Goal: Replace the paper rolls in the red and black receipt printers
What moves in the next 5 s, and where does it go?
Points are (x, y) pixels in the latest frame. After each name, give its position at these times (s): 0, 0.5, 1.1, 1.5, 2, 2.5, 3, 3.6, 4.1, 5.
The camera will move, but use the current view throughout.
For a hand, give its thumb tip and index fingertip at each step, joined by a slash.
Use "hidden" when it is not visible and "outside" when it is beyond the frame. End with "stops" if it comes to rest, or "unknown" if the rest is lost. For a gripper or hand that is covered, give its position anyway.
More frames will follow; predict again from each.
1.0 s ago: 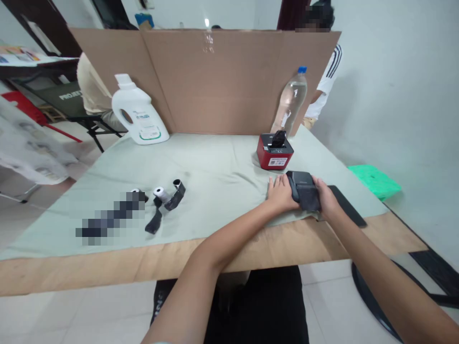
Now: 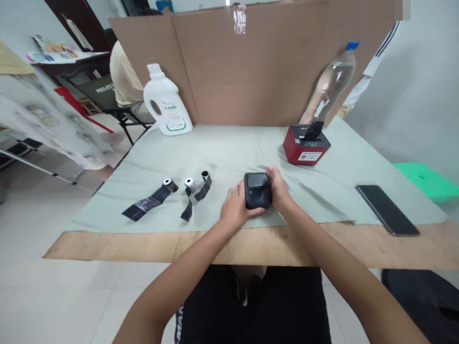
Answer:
white paper roll with black tail: (258, 188) (256, 175) (256, 175) (256, 175) (256, 175) (256, 175) (256, 175) (252, 182) (252, 183) (152, 178)
left hand: (261, 210)/(246, 179) (260, 211)/(247, 182) (258, 212)/(247, 184) (251, 210)/(249, 186) (262, 211)/(243, 173) (262, 209)/(247, 170) (261, 209)/(253, 179) (259, 208)/(258, 193) (260, 208)/(245, 176) (255, 193)/(248, 175)

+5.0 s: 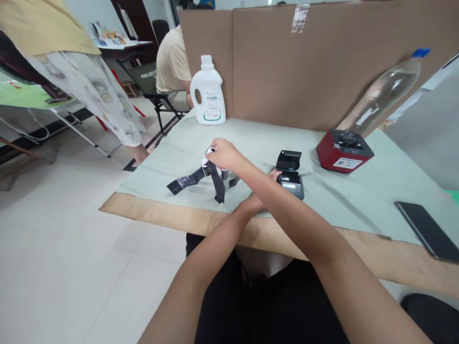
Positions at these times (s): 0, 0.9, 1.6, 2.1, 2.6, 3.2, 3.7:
paper roll with streaked black tail: (203, 167) (203, 167) (214, 160) (318, 169) (286, 182) (289, 182) hidden
white paper roll with black tail: (211, 156) (220, 172) (219, 168) stops
left hand: (287, 190)/(282, 171) (291, 204)/(283, 171) (289, 199)/(281, 171) (292, 204)/(282, 169) (283, 199)/(283, 169) (286, 193)/(294, 186) (292, 193)/(296, 189)
right hand: (210, 158)/(208, 155) (218, 166)/(217, 162) (222, 159)/(207, 150) (316, 161)/(315, 156) (288, 173)/(280, 167) (299, 163)/(301, 159) (302, 178)/(304, 171)

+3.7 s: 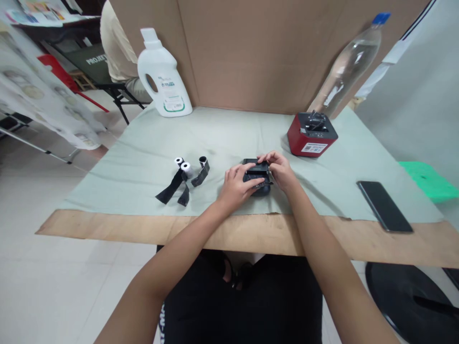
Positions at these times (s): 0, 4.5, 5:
red receipt printer: (312, 136) hidden (259, 172)
black receipt printer: (257, 177) (340, 183) (340, 183)
black-wrapped paper roll: (316, 122) hidden (263, 156)

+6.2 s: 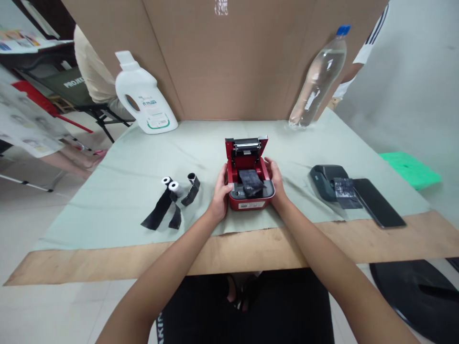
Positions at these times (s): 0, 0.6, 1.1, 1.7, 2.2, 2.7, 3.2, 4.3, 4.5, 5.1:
black-wrapped paper roll: (250, 181) (254, 181) (251, 174) (250, 179) (160, 153) (139, 168) (147, 178) (150, 181) stops
left hand: (232, 184)/(229, 163) (241, 166)/(250, 168) (244, 174)/(243, 179) (248, 181)/(253, 175) (176, 152)/(162, 148) (147, 162)/(140, 162) (161, 179)/(150, 177) (162, 186)/(171, 180) (163, 187)/(165, 183) (175, 197)/(176, 175)
right hand: (272, 160)/(264, 159) (270, 160)/(262, 162) (270, 161)/(261, 164) stops

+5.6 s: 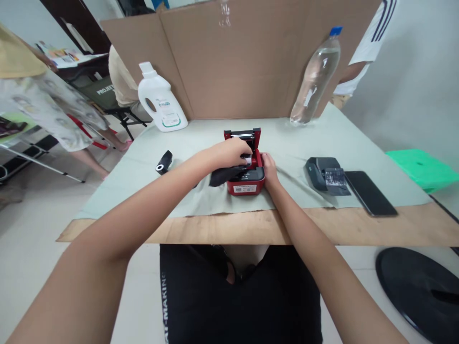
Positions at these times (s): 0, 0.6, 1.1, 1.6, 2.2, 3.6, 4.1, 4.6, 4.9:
red receipt printer: (245, 173) (244, 172) (246, 171) (245, 171) (243, 172) (271, 145) (310, 129) (300, 138) (299, 138)
white paper roll with black tail: (242, 161) (242, 166) (246, 168) (245, 163) (243, 157) (270, 131) (311, 114) (302, 125) (303, 124)
left hand: (245, 161)/(248, 162) (249, 165)/(252, 162) (241, 180)/(245, 174) (236, 168)/(240, 170) (229, 148)/(231, 140) (273, 168)/(252, 134) (314, 145)/(293, 116) unknown
right hand: (263, 151)/(257, 156) (263, 150)/(257, 154) (262, 145)/(258, 137) unknown

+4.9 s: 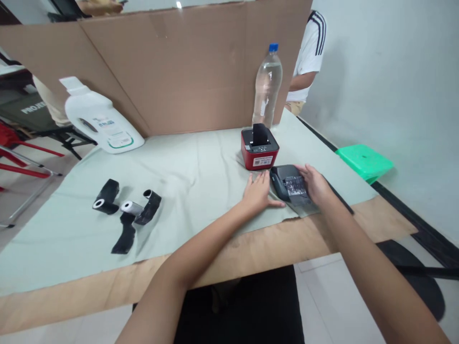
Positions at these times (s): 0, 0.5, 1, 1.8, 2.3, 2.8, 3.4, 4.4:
black receipt printer: (288, 183) (262, 189) (203, 207) stops
paper roll with streaked black tail: (296, 187) (266, 193) (208, 212) stops
left hand: (284, 205)/(270, 170) (260, 209)/(250, 171) (206, 226)/(199, 192) (206, 225)/(199, 195) (203, 225)/(190, 193) (202, 227)/(193, 196) (203, 225)/(198, 199) (201, 221)/(196, 198)
right hand: (301, 161)/(290, 166) (275, 163)/(262, 167) (210, 188)/(208, 182) (215, 178)/(213, 178) (218, 178)/(217, 180) (218, 180)/(218, 176) (215, 179)/(216, 178) (218, 181)/(218, 182)

